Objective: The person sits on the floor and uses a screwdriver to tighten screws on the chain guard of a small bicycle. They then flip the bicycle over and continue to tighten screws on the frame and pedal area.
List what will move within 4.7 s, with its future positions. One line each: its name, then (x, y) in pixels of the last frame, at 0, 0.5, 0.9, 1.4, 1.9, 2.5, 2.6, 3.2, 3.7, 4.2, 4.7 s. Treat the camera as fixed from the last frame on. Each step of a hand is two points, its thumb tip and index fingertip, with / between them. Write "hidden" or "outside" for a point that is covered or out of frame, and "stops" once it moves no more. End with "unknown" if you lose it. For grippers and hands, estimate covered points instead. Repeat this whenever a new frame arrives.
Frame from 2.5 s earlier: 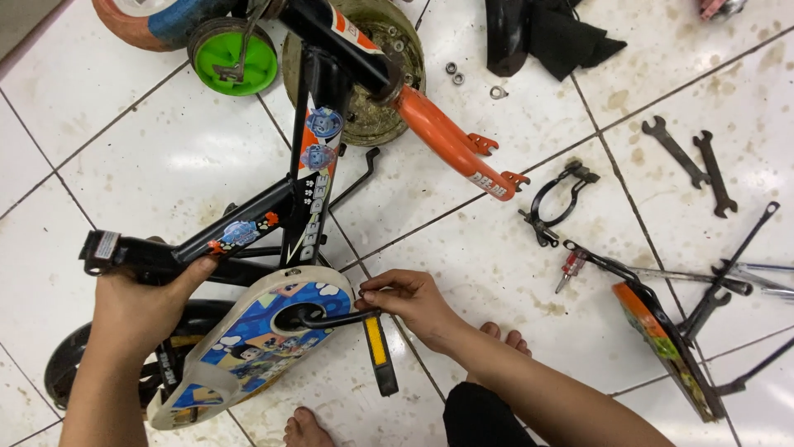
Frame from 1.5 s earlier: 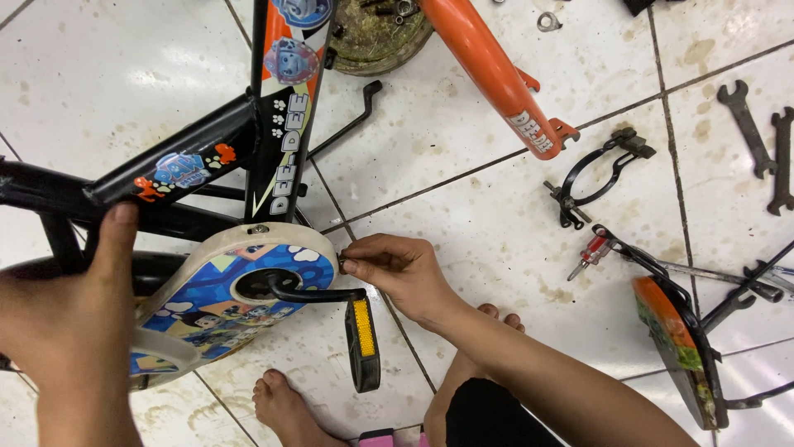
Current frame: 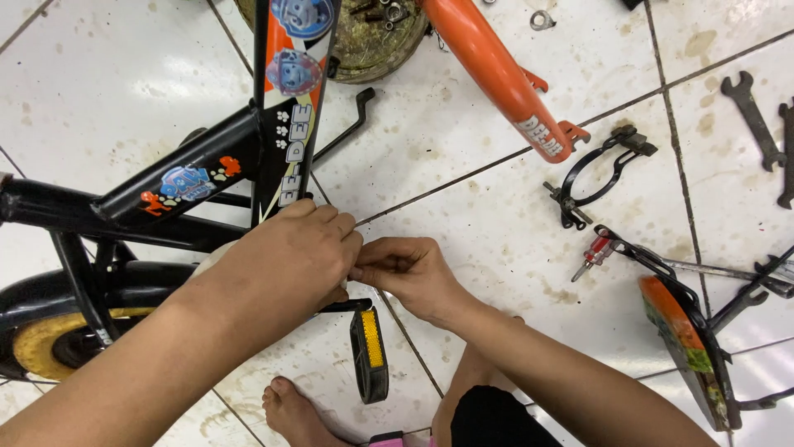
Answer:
small black and orange bicycle: (267, 168) (264, 168) (259, 163) (260, 160) (264, 165) (262, 178) (261, 180) (260, 180) (265, 185) (259, 171) (263, 177)
white and blue cartoon chain guard: (230, 298) (233, 302) (231, 304) (214, 306) (218, 310) (214, 316) (212, 316) (218, 318) (233, 317) stops
small metal screw: hidden (351, 274) (348, 267) (343, 250) hidden hidden hidden hidden hidden hidden hidden
left hand: (341, 286)/(340, 261) (323, 272)/(332, 265) (333, 288)/(327, 269) (330, 297)/(329, 260) (337, 295)/(332, 252) (327, 290)/(330, 271) (325, 289)/(333, 271) (322, 291)/(332, 277) (304, 283)/(322, 292) (343, 306)/(337, 271) (343, 292)/(344, 262)
right hand: (355, 276)/(351, 266) (353, 281)/(353, 271) (358, 277)/(354, 264) (360, 244)/(350, 243) (348, 267)/(339, 264) (338, 276)/(343, 275) (337, 277)/(341, 277) (339, 276)/(340, 291) (335, 298)/(340, 300) (344, 285)/(333, 280) (344, 269)/(343, 272)

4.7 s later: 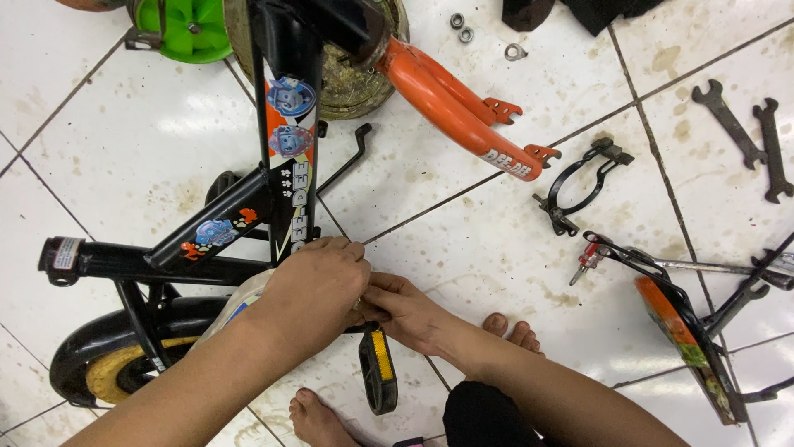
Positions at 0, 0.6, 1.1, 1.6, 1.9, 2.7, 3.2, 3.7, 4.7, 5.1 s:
left hand: (354, 307)/(353, 279) (356, 311)/(360, 281) (358, 327)/(357, 285) (355, 316)/(353, 286) (351, 307)/(352, 289) (346, 299)/(354, 291) (332, 306)/(353, 295) (329, 304)/(275, 260) (304, 314)/(291, 265) (302, 314)/(276, 279)
right hand: (355, 285)/(354, 288) (349, 286)/(353, 298) (359, 292)/(375, 296) (359, 296)/(356, 295) (361, 294)/(360, 295) (377, 288)/(379, 281) (381, 290)/(369, 288) (364, 304)/(367, 290) stops

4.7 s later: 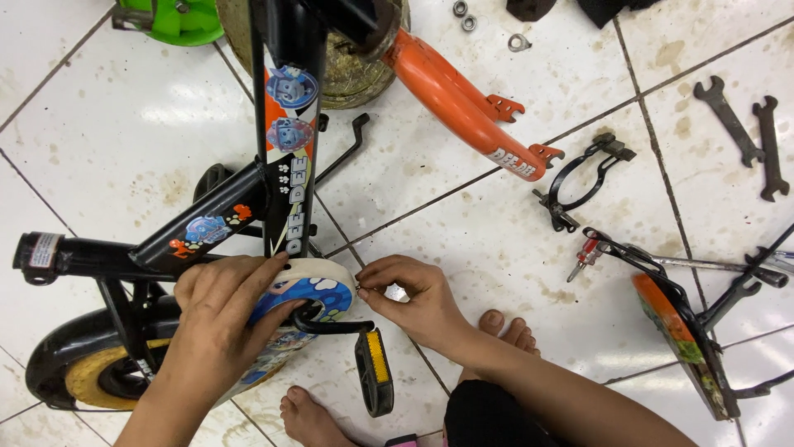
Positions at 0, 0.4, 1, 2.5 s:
white and blue cartoon chain guard: (263, 329) (260, 327) (249, 334) (245, 321)
small metal screw: (357, 287) (357, 289) (366, 286) (375, 277)
left hand: (296, 308)/(283, 257) (294, 307)/(268, 271) (291, 315)/(259, 281) (273, 286)/(267, 254)
right hand: (360, 295)/(360, 287) (360, 293)/(361, 285) (368, 291)/(367, 285) (377, 282)/(377, 273)

